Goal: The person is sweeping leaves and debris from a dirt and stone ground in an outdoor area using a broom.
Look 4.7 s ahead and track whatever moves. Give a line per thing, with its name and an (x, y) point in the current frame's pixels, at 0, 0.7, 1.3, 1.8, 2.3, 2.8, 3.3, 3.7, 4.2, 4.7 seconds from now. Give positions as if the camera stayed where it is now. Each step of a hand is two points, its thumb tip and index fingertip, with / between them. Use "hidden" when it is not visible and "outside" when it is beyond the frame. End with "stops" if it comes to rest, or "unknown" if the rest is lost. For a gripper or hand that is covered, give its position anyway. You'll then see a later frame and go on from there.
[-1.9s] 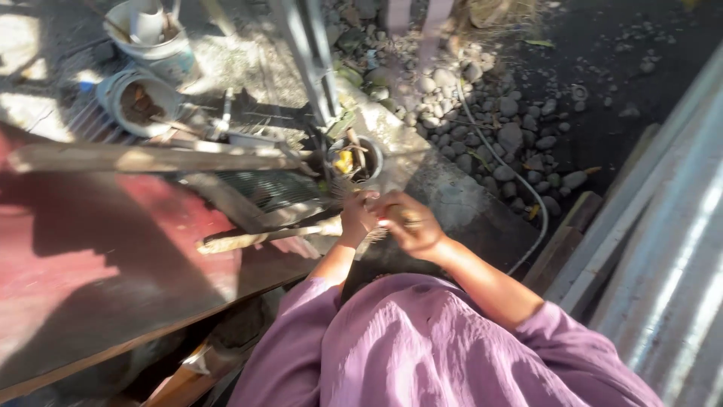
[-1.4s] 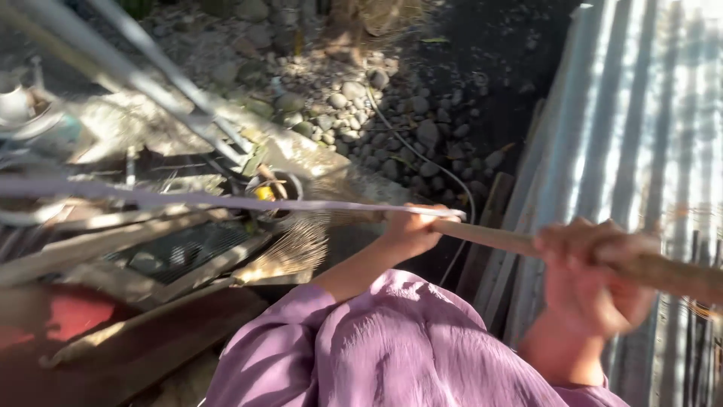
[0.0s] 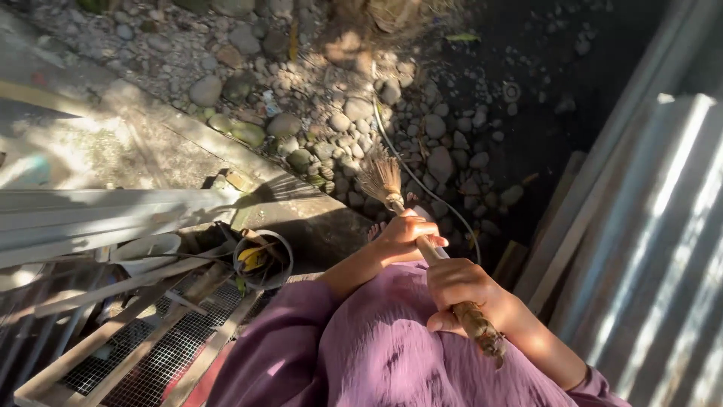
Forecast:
stick broom with wooden handle: (413, 228) (380, 112) (337, 1) outside outside outside outside outside outside outside
left hand: (443, 246)/(428, 243) (404, 125)/(402, 121) (361, 28)/(357, 31) outside/(337, 1) outside outside outside (446, 24)/(443, 22) outside outside
right hand: (425, 328)/(454, 310) (402, 152)/(432, 139) (349, 14)/(373, 3) outside outside outside outside outside outside outside

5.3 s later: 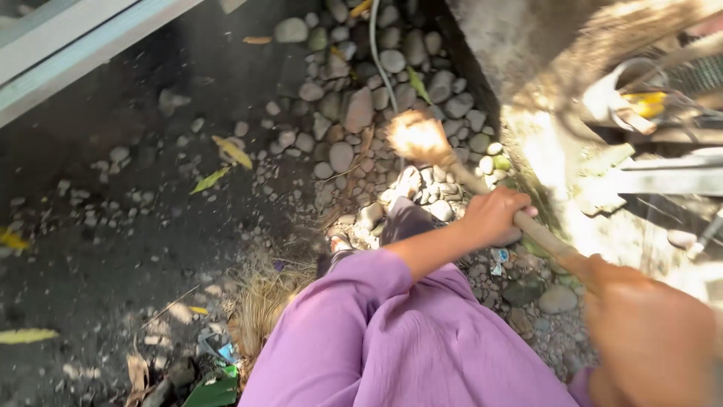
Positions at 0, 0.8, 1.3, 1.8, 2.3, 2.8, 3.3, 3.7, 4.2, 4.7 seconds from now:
stick broom with wooden handle: (488, 196) (531, 148) (473, 130) (402, 86) (300, 3) (213, 65) (219, 48) (229, 8) (219, 19) (191, 115)
left hand: (508, 221)/(510, 209) (561, 177)/(565, 170) (529, 144)/(534, 137) (440, 79)/(434, 77) (342, 29)/(336, 27) (295, 39)/(289, 27) (288, 36)/(281, 35) (300, 2)/outside outside (255, 103)/(255, 104)
right hand: (566, 286)/(562, 266) outside (667, 157)/(658, 139) (502, 66)/(500, 68) (355, 23)/(359, 29) outside (269, 35)/(252, 32) outside outside (245, 60)/(243, 59)

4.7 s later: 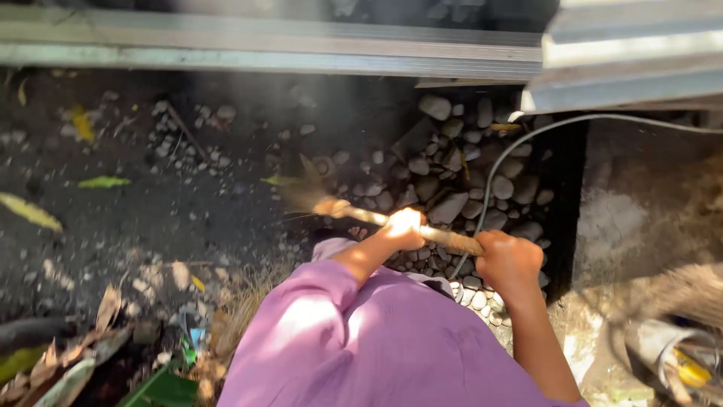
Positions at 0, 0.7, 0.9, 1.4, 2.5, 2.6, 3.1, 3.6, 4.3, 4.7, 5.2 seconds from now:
stick broom with wooden handle: (378, 219) (329, 234) (271, 240) (232, 192) (106, 91) (46, 98) outside outside outside outside outside
left hand: (429, 232)/(426, 229) (384, 237)/(384, 232) (338, 240)/(338, 233) (301, 176)/(297, 178) (165, 121)/(168, 116) (123, 119)/(120, 119) (57, 101)/(52, 92) (28, 152)/(34, 146) outside outside outside
right hand: (483, 249)/(482, 246) (437, 252)/(433, 245) (408, 243)/(400, 231) (284, 178)/(286, 178) (135, 140)/(139, 132) (102, 136)/(97, 123) outside outside outside outside outside

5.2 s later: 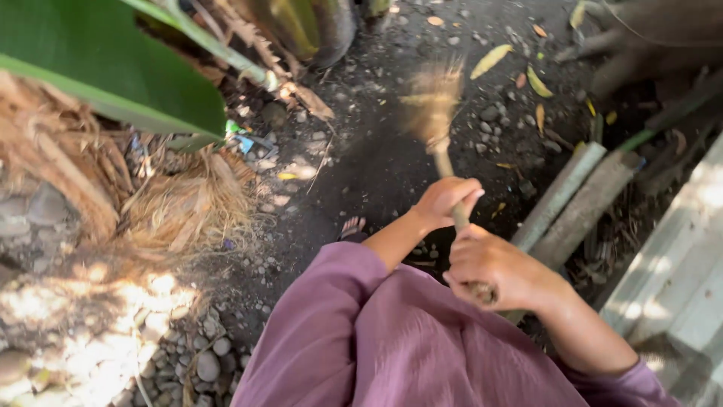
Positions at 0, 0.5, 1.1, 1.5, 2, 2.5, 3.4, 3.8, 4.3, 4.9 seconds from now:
stick broom with wooden handle: (447, 175) (294, 227) (306, 161) (350, 114) (456, 81) outside outside outside outside outside
left hand: (477, 193)/(473, 193) (357, 220)/(346, 223) (379, 182)/(363, 186) (395, 141)/(383, 146) (493, 111)/(481, 115) outside outside outside outside (668, 42)/(668, 36)
right hand: (448, 282)/(473, 285) (339, 252)/(365, 252) (343, 257)/(393, 240) (349, 205)/(373, 196) (556, 78)/(600, 65) outside outside outside outside outside

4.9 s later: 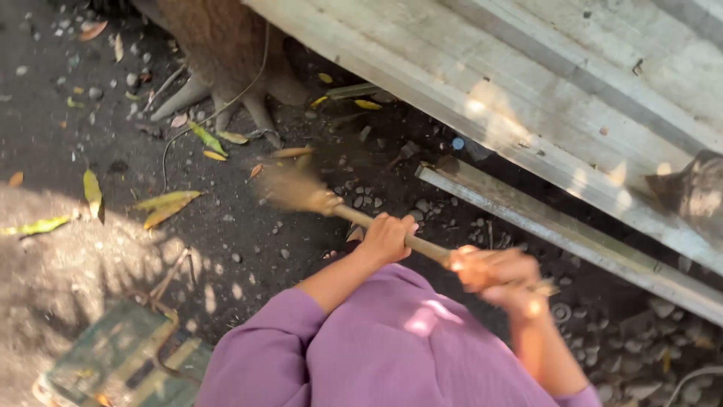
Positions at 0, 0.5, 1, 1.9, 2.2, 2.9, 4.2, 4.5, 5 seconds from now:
stick broom with wooden handle: (373, 225) (435, 139) (406, 130) (410, 131) (381, 118) (330, 89) (358, 167) (366, 219) (349, 228)
left hand: (416, 236)/(408, 235) (456, 179)/(444, 175) (446, 186)/(436, 177) (491, 174)/(477, 173) (421, 162)/(412, 161) (382, 120)/(370, 125) (402, 186)/(391, 189) (417, 216)/(409, 217) (400, 225)/(392, 227)
right hand: (483, 294)/(464, 266) (406, 197)/(413, 203) (429, 181)/(433, 176) (559, 204)/(562, 221) (386, 165)/(402, 176) (337, 139)/(364, 145) (388, 228)/(402, 235) (534, 286)/(526, 292) (445, 275)/(457, 277)

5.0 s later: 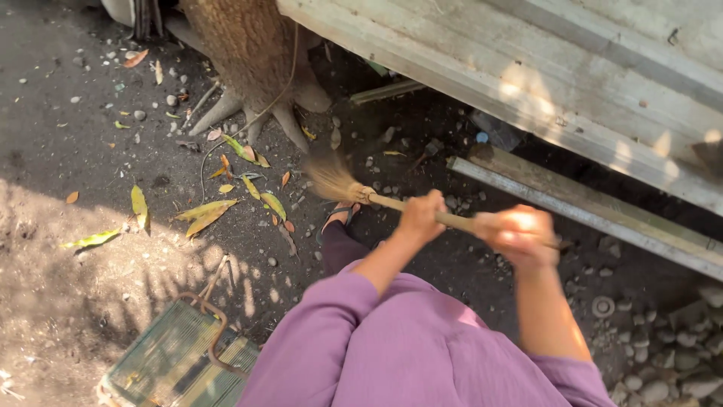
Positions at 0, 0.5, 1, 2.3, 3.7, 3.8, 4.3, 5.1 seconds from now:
stick broom with wooden handle: (401, 206) (398, 185) (529, 269) (492, 260) (433, 232) (402, 242) (331, 217) (323, 200)
left hand: (446, 204)/(438, 206) (427, 183)/(419, 187) (543, 301)/(551, 290) (544, 282)/(537, 269) (463, 222)/(453, 222) (436, 243)/(430, 236) (387, 234)/(386, 222) (395, 211)/(393, 197)
right hand: (509, 234)/(519, 236) (445, 242)/(453, 239) outside (702, 341)/(702, 340) (511, 281)/(520, 288) (477, 287)/(491, 286) (474, 257)/(476, 264) (453, 255)/(467, 260)

